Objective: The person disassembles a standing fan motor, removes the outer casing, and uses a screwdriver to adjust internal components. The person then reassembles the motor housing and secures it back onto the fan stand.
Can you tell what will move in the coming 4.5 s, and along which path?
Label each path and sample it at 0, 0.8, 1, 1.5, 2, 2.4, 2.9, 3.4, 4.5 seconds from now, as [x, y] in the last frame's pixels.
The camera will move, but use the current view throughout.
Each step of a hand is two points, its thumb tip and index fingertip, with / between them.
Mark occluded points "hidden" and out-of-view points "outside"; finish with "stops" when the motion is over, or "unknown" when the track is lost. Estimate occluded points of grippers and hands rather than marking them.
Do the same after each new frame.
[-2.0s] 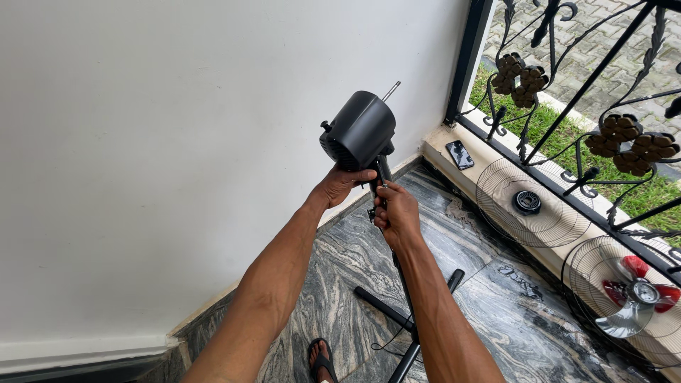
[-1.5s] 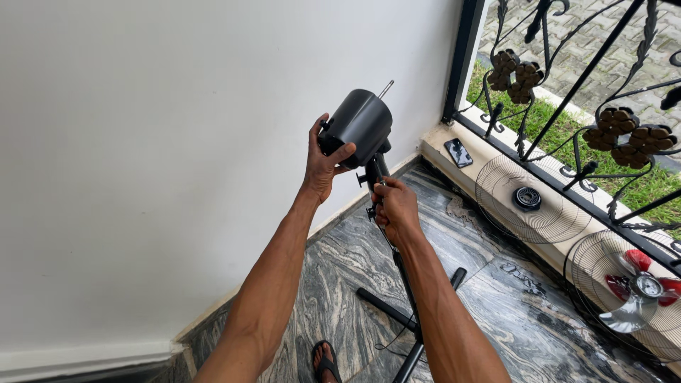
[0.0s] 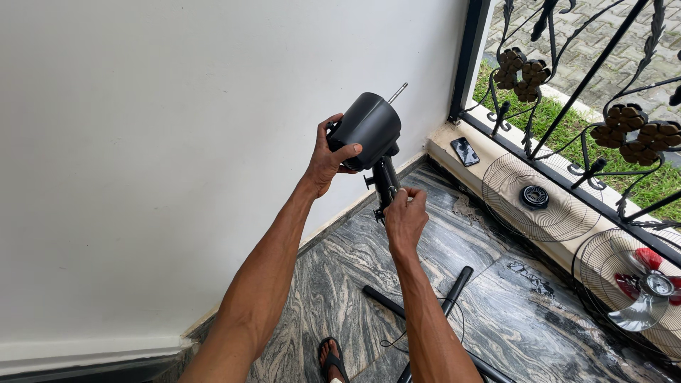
right hand: [398, 193]/[402, 193] [395, 187]/[408, 187] [399, 189]/[409, 187] [395, 192]/[399, 194] [392, 192]/[396, 188] [391, 188]/[399, 189] [399, 193]/[408, 188] [408, 188]/[416, 190] [405, 192]/[418, 194]

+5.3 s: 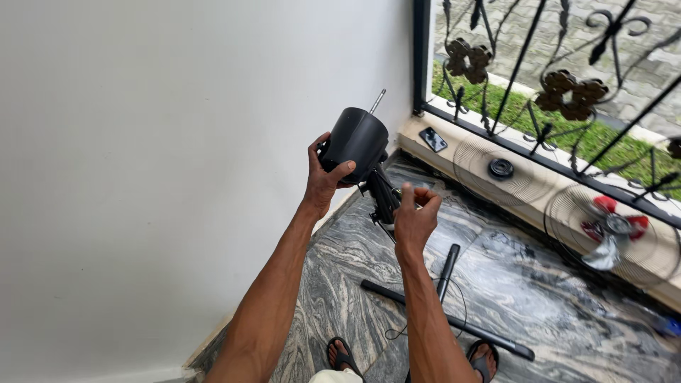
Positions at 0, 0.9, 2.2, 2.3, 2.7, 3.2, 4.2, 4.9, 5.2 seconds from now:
black standing fan with exposed motor shaft: [355, 147] [390, 190] [386, 199] [381, 196] [369, 216] [361, 217] [375, 223] stops
yellow and black screwdriver: [404, 197] [449, 231] [423, 244] [420, 242] [423, 266] [409, 263] [411, 259] [408, 264] [414, 260]
left hand: [352, 170]/[327, 136] [390, 214]/[358, 195] [396, 234]/[376, 219] [399, 234]/[389, 224] [396, 237]/[392, 235] [376, 244]/[375, 237] [351, 233]/[357, 227] stops
right hand: [404, 194]/[415, 195] [448, 226]/[453, 225] [427, 247]/[422, 246] [423, 248]/[423, 244] [422, 276]/[424, 258] [413, 271]/[409, 263] [417, 264]/[415, 257] [416, 264]/[406, 260] [410, 268]/[415, 256]

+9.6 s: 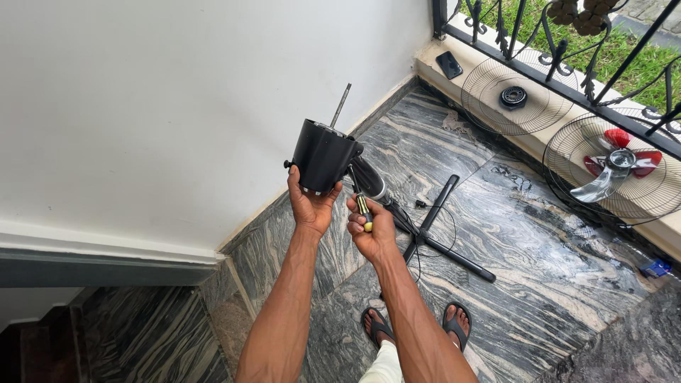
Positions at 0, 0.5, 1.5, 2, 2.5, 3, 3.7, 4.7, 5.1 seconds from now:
black standing fan with exposed motor shaft: [323, 157] [325, 159] [325, 161] [326, 162] [343, 133] [343, 171] [298, 222] [262, 249] [251, 237]
yellow and black screwdriver: [361, 203] [361, 205] [362, 210] [367, 204] [419, 176] [466, 134] [368, 145] [209, 172] [222, 218]
left hand: [292, 168]/[312, 162] [294, 169]/[313, 163] [295, 171]/[315, 165] [292, 171]/[314, 165] [354, 164]/[354, 159] [382, 184]/[367, 183] [330, 218]/[329, 221] [291, 217]/[290, 241] [274, 216]/[278, 235]
right hand: [369, 198]/[356, 194] [365, 198]/[357, 195] [366, 200]/[355, 198] [362, 208]/[367, 196] [419, 176]/[421, 172] [468, 136]/[463, 135] [378, 141]/[373, 141] [224, 171]/[221, 179] [237, 206]/[221, 228]

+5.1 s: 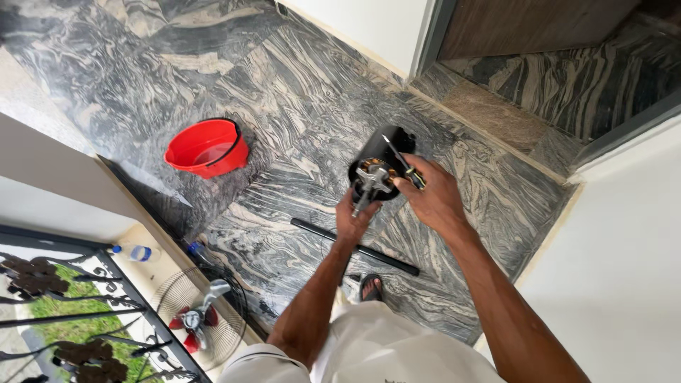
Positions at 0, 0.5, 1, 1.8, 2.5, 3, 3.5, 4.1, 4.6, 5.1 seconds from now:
black standing fan with exposed motor shaft: [380, 166] [379, 165] [364, 133] [340, 95] [327, 68] [316, 60] [319, 68] [350, 127] [394, 170] [388, 218]
yellow and black screwdriver: [406, 166] [398, 139] [378, 115] [342, 71] [322, 41] [309, 34] [309, 43] [352, 100] [385, 135] [391, 156]
left hand: [379, 205]/[372, 189] [387, 195]/[374, 183] [378, 163]/[361, 161] [357, 126]/[337, 126] [340, 109]/[319, 110] [335, 107]/[311, 104] [339, 111]/[314, 110] [366, 147]/[338, 166] [394, 188]/[384, 194] [397, 228]/[394, 227]
right hand: [396, 184]/[403, 156] [391, 158]/[396, 136] [381, 134]/[378, 107] [350, 85]/[348, 68] [330, 50]/[327, 43] [315, 42]/[313, 34] [317, 53]/[317, 45] [367, 111]/[345, 99] [397, 142]/[385, 144] [390, 154]/[377, 162]

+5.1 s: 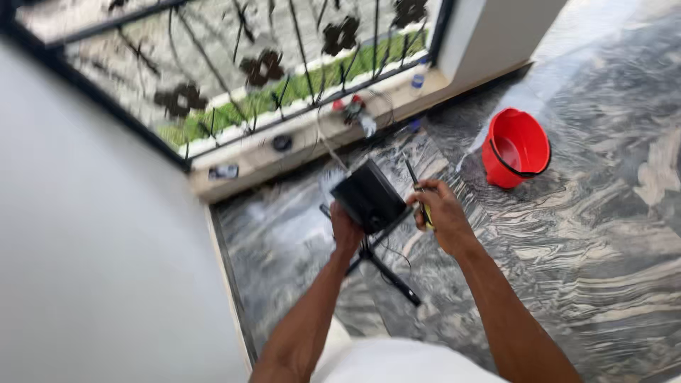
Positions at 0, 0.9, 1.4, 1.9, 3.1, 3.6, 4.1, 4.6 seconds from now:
black standing fan with exposed motor shaft: [369, 198] [324, 205] [304, 213] [300, 215] [312, 188] stops
yellow and black screwdriver: [421, 198] [378, 141] [368, 141] [353, 167] [354, 185] [345, 196] [344, 192] [349, 180]
left hand: [357, 201]/[360, 201] [335, 221]/[323, 215] [325, 211]/[309, 221] [329, 210]/[317, 218] [320, 193]/[304, 209] stops
right hand: [422, 192]/[421, 183] [383, 139]/[377, 140] [373, 132]/[369, 139] [356, 160]/[352, 167] [353, 179]/[352, 184] [348, 188]/[346, 198] [346, 188]/[341, 191] [352, 182]/[346, 180]

